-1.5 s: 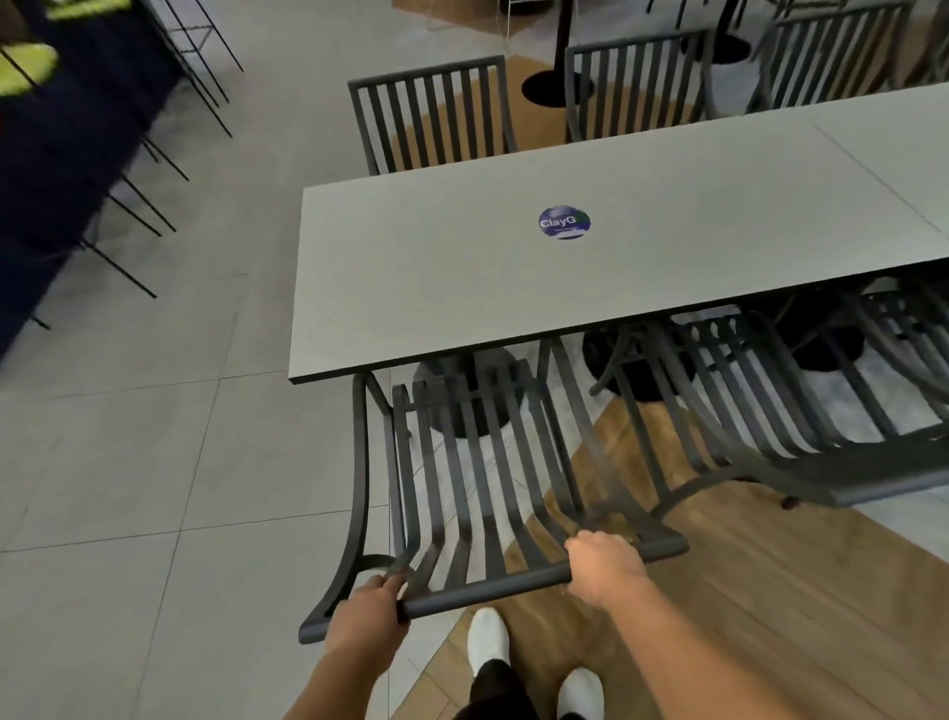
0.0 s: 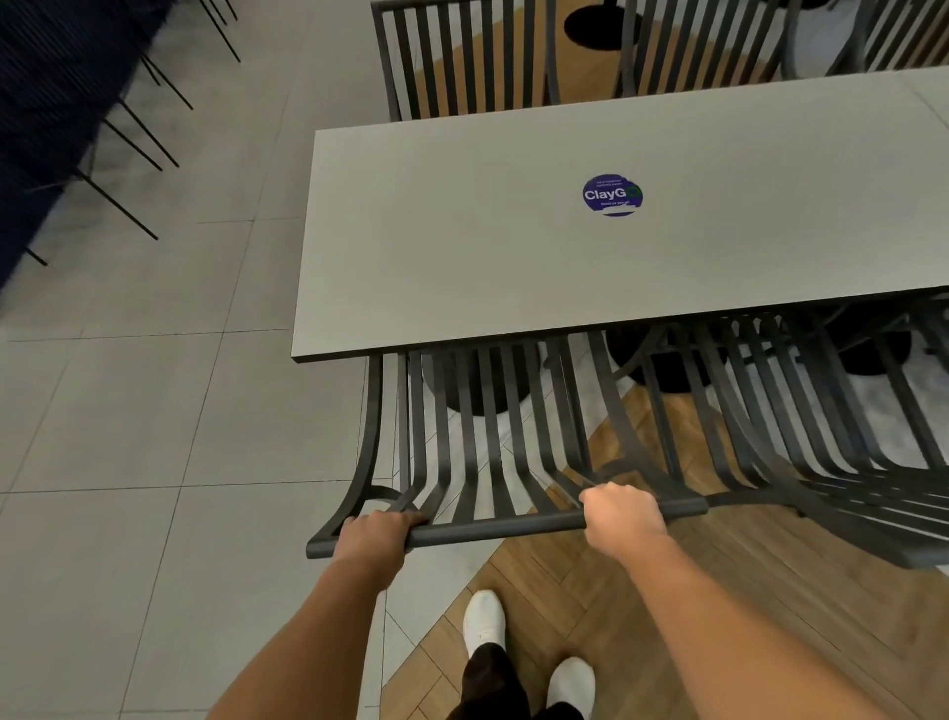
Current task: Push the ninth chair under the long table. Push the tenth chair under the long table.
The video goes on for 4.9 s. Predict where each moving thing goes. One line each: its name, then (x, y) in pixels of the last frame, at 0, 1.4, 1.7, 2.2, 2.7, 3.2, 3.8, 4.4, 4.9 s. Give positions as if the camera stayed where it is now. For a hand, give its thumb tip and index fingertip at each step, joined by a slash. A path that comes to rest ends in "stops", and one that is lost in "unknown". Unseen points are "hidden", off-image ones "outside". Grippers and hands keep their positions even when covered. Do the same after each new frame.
dark gray slatted armchair: (489, 453) (480, 451) (481, 434) stops
dark gray slatted armchair: (816, 430) (816, 430) (816, 430) (816, 430) (816, 430) (816, 430) (818, 438) (800, 430) (797, 406)
left hand: (396, 533)/(428, 505) (489, 523)/(468, 483) (580, 483)/(571, 477) (829, 513)/(800, 517) outside/(939, 504) outside outside outside/(944, 500) (927, 476)/(917, 464)
right hand: (596, 516)/(589, 507) (554, 530)/(580, 497) (705, 499)/(709, 498) outside outside outside outside outside outside

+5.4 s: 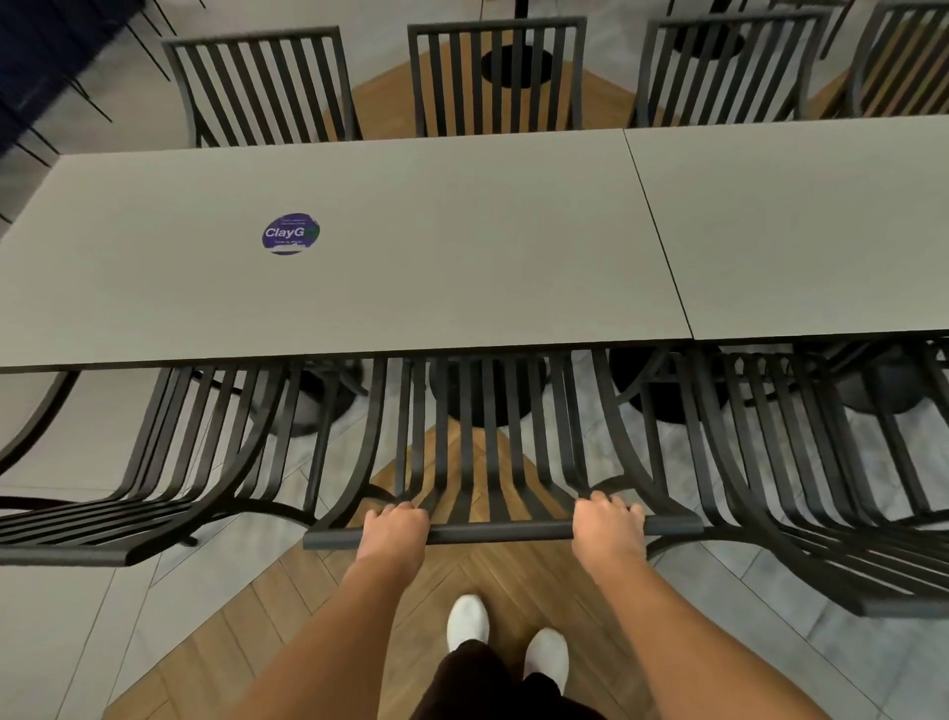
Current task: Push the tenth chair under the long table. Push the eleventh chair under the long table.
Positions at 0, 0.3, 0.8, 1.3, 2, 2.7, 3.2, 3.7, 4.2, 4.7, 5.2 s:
dark gray slatted armchair: (492, 453) (489, 461) (509, 441) stops
dark gray slatted armchair: (816, 475) (816, 475) (816, 475) (816, 475) (816, 475) (795, 478) (798, 473) (794, 448) (800, 449) (795, 446) (802, 443)
left hand: (409, 536)/(421, 523) (459, 556)/(435, 535) (605, 497)/(587, 505) (886, 605)/(855, 613) outside outside/(937, 585) outside/(947, 559) (923, 530)/(916, 498) (912, 523)/(908, 498) (878, 520)/(878, 494) (885, 521)/(883, 495)
right hand: (584, 527)/(580, 510) (553, 540)/(575, 502) (733, 537)/(731, 549) outside outside outside outside outside outside outside outside

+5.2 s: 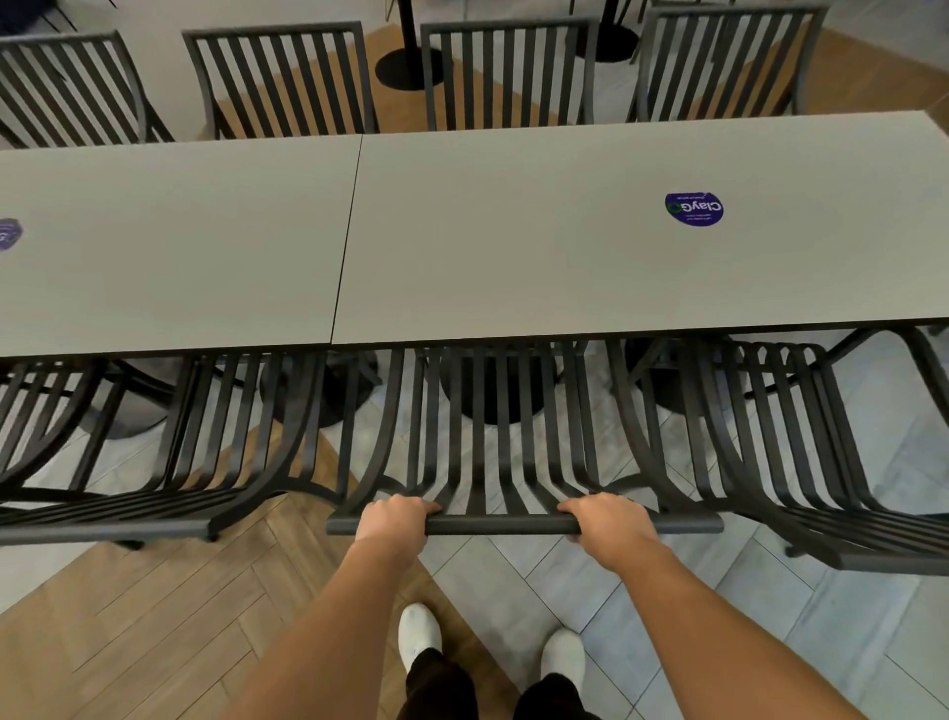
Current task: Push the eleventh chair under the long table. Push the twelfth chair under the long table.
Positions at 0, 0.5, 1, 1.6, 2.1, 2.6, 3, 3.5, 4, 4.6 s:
dark gray slatted armchair: (801, 453) (801, 453) (801, 453) (801, 453) (815, 457) (808, 467) (814, 438) (827, 439) (865, 438) (882, 432)
left hand: (416, 523)/(443, 497) (560, 505)/(539, 475) (734, 504)/(716, 506) (886, 495)/(850, 495) outside/(941, 562) (888, 549)/(889, 530) (869, 484)/(876, 467) (881, 478)/(888, 459) (934, 503)/(934, 477) outside/(947, 483)
right hand: (575, 527)/(559, 505) (635, 506)/(644, 510) (855, 523)/(854, 534) outside outside outside outside outside outside outside

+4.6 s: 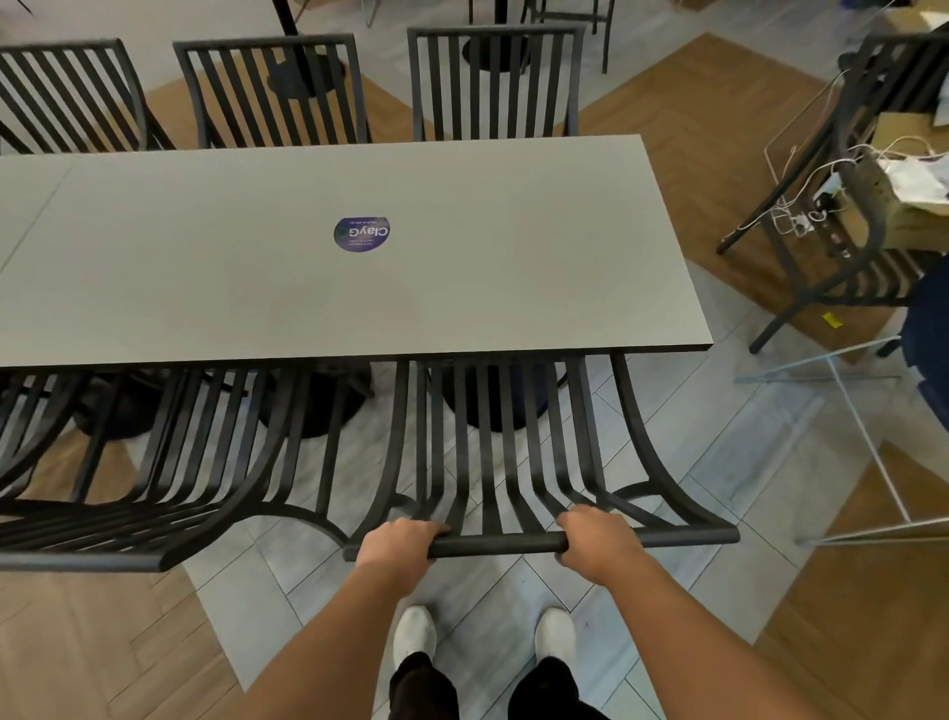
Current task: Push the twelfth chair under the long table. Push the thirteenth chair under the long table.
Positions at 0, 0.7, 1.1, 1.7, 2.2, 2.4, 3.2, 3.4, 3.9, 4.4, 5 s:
left hand: (432, 545)/(451, 519) (559, 497)/(541, 507) (621, 416)/(603, 423) (742, 333)/(721, 355) (733, 268)/(721, 292) (703, 228)/(689, 248) (649, 105)/(647, 127) (652, 83)/(652, 104) (598, 44)/(599, 62) (537, 20)/(540, 33) (523, 11)/(532, 21)
right hand: (562, 549)/(562, 533) (653, 496)/(658, 497) (712, 437)/(719, 434) (821, 342)/(818, 344) (815, 262)/(813, 269) (779, 217)/(785, 227) (702, 81)/(705, 88) (693, 52)/(693, 60) (614, 8)/(609, 17) outside outside

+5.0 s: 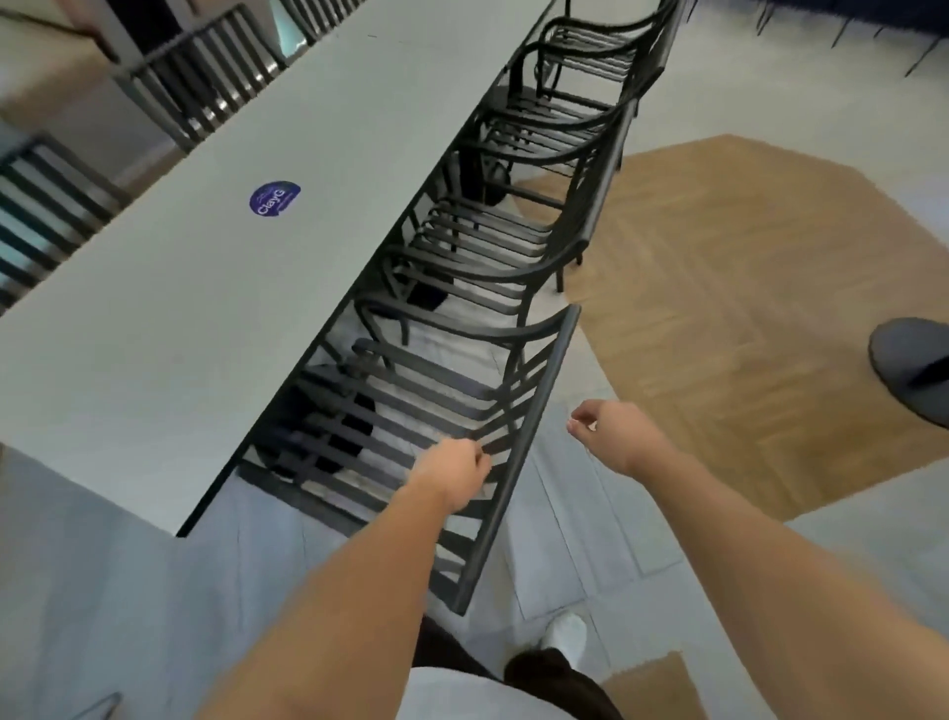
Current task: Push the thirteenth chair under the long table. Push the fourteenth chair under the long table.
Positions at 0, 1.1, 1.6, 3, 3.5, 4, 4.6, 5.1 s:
dark gray slatted armchair: (430, 430) (430, 430) (443, 428) (395, 425) (397, 425) (398, 429) (390, 425) (385, 437)
left hand: (485, 452)/(475, 472) (480, 405)/(479, 427) (545, 425)/(522, 446) (410, 491)/(408, 476) (415, 488)/(410, 476) (419, 487)/(412, 474) (458, 359)/(433, 374) (524, 246)/(524, 271)
right hand: (572, 421)/(578, 421) (544, 354)/(545, 353) (564, 372)/(547, 362) (483, 351)/(474, 356) (479, 347)/(470, 355) (480, 344)/(466, 352) (479, 326)/(477, 317) (562, 207)/(567, 213)

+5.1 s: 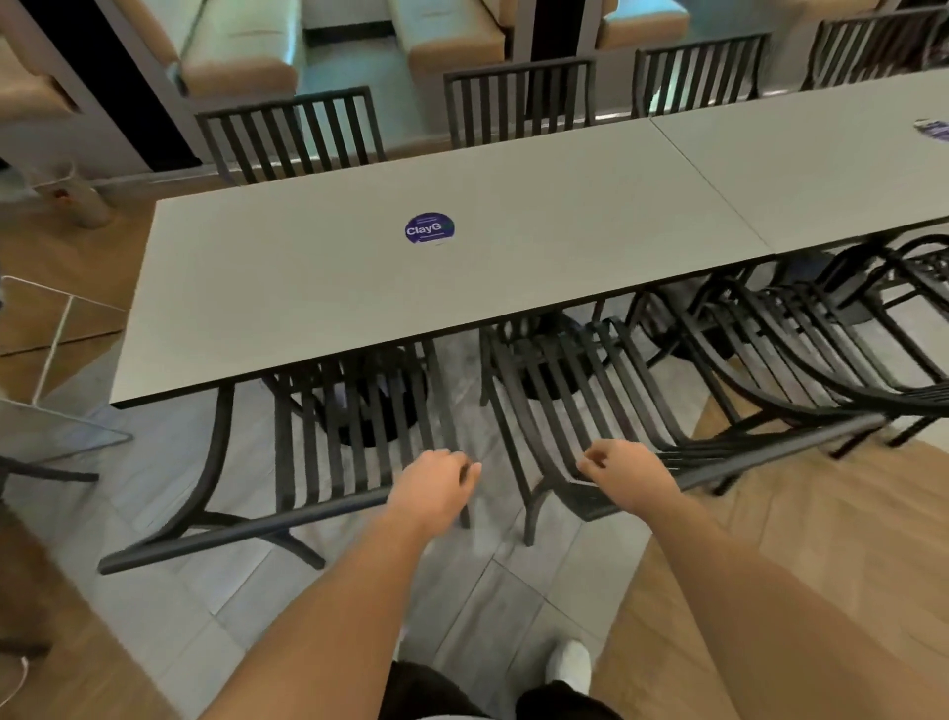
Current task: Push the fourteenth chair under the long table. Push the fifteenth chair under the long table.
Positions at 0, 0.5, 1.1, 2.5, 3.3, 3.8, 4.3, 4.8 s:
dark gray slatted armchair: (615, 408) (615, 408) (621, 431) (632, 417) (631, 395) (633, 392) (631, 376) (631, 376)
left hand: (476, 462)/(465, 480) (587, 454)/(577, 468) (648, 430)/(635, 440) (657, 462)/(658, 441) (653, 426)/(652, 412) (659, 423)/(658, 415) (769, 354)/(739, 361) outside
right hand: (580, 460)/(589, 468) (683, 447)/(687, 450) (731, 440)/(732, 438) (772, 428)/(756, 427) (760, 386)/(739, 384) (761, 391)/(744, 383) (817, 368)/(804, 359) outside

